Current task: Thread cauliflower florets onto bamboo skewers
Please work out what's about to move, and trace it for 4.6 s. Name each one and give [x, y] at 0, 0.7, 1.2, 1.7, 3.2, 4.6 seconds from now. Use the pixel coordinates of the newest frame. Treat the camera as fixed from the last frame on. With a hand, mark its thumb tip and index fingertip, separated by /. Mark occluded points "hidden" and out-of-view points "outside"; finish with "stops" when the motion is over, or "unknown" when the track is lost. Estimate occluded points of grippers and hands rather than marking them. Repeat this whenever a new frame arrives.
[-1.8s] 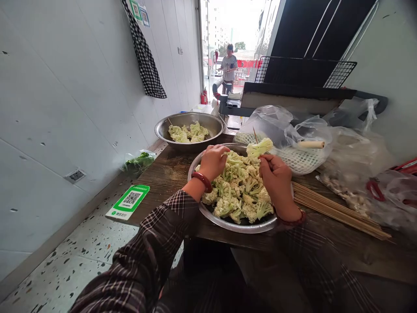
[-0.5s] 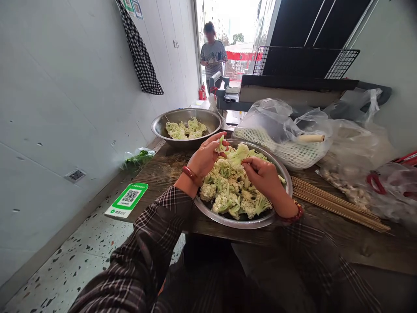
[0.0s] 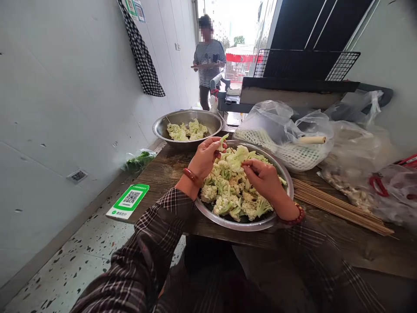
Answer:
small thin-stemmed cauliflower floret: [222, 142] [218, 141] [221, 143] [235, 152] hidden hidden
left hand: [223, 142]/[224, 142] [222, 141]/[218, 140] [224, 144]/[222, 145] [235, 152]/[233, 153] [237, 163]/[237, 165] [218, 140]/[215, 142]

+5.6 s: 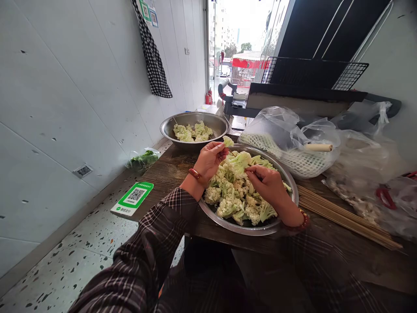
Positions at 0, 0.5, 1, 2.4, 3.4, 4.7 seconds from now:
pale green cauliflower floret: [228, 142] [226, 141] [225, 141] [230, 144] [234, 155] [237, 148]
left hand: [226, 144]/[222, 146] [223, 143]/[221, 144] [224, 144]/[222, 145] [229, 147]/[226, 149] [238, 149]/[239, 155] [239, 147]/[234, 153]

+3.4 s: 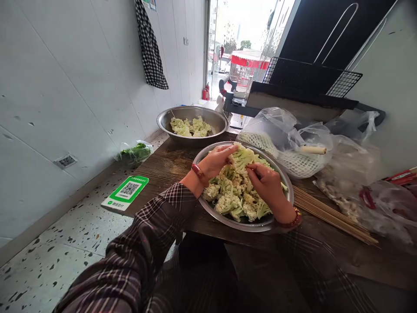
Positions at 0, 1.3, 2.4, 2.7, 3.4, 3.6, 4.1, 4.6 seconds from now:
bamboo skewer with cauliflower: [244, 161] [244, 157] [256, 155] [261, 156] [273, 160] [267, 164] [256, 170] [252, 173]
pale green cauliflower floret: [236, 152] [239, 145] [253, 144] [259, 146] [275, 151] [265, 153] hidden hidden
slender cauliflower floret: hidden hidden hidden hidden hidden [242, 154] [232, 160] [234, 160]
left hand: [241, 146]/[241, 152] [241, 145]/[235, 150] [252, 144]/[247, 149] [246, 149]/[247, 153] [249, 157]/[248, 161] [249, 143]/[246, 151] [238, 152]/[241, 153] [241, 157]/[237, 158]
right hand: [248, 170]/[244, 170] [250, 168]/[246, 168] [260, 165]/[254, 166] unknown

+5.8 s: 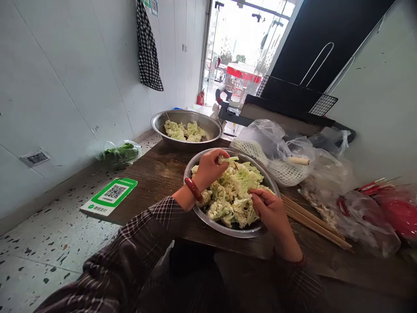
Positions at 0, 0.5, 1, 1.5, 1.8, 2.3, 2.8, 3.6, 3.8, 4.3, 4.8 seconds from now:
slender cauliflower floret: [228, 161] [230, 163] [241, 167] [239, 169] [238, 168] [241, 168] [240, 167] hidden hidden hidden hidden
left hand: [227, 163]/[228, 161] [228, 166]/[232, 164] [237, 173]/[238, 170] [240, 163]/[239, 169] [240, 166]/[236, 169] [243, 168]/[236, 174] [244, 165]/[237, 172] [229, 175]/[224, 178] [228, 175]/[225, 179] [232, 182]/[230, 185] [234, 166]/[233, 160]
right hand: [251, 195]/[246, 195] [252, 195]/[248, 196] [252, 194]/[250, 196] [251, 194]/[246, 194] [248, 195]/[243, 192] [253, 196]/[247, 193] [250, 193]/[242, 190] [260, 189]/[250, 185] [260, 189]/[250, 185] [257, 192]/[249, 187] [256, 192]/[249, 189]

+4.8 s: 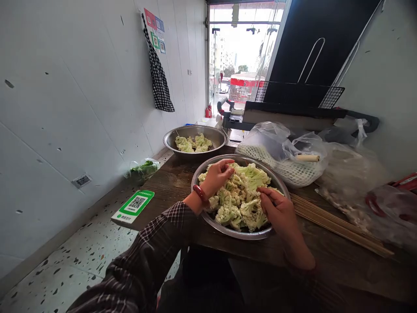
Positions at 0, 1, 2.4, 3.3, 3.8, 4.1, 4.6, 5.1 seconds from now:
left hand: [236, 170]/[235, 164] [233, 165]/[231, 165] [231, 164]/[227, 163] [234, 166]/[230, 167] [235, 167]/[231, 167] [235, 167]/[232, 168] [237, 170]/[236, 171] [233, 161]/[237, 170]

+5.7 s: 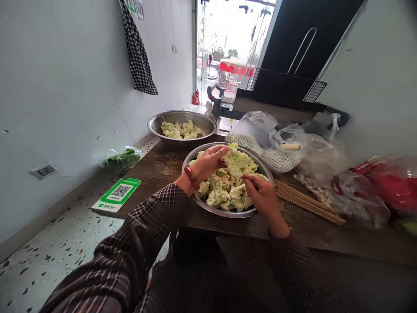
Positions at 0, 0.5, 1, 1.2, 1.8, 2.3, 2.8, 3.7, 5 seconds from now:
bamboo skewer with cauliflower: [238, 163] [241, 157] [247, 158] [249, 159] [249, 162] [251, 165] [251, 166] [251, 166] [254, 160]
green-stemmed cauliflower floret: [231, 150] [237, 144] [245, 146] [246, 146] [243, 147] [247, 147] [247, 149] [250, 151] [252, 150]
left hand: [229, 148]/[230, 152] [251, 160]/[243, 153] [251, 160]/[240, 160] [255, 164]/[244, 159] [253, 151]/[242, 147] [257, 155]/[245, 150] [256, 154]/[241, 144] [255, 144]/[244, 150] [233, 140]/[232, 144]

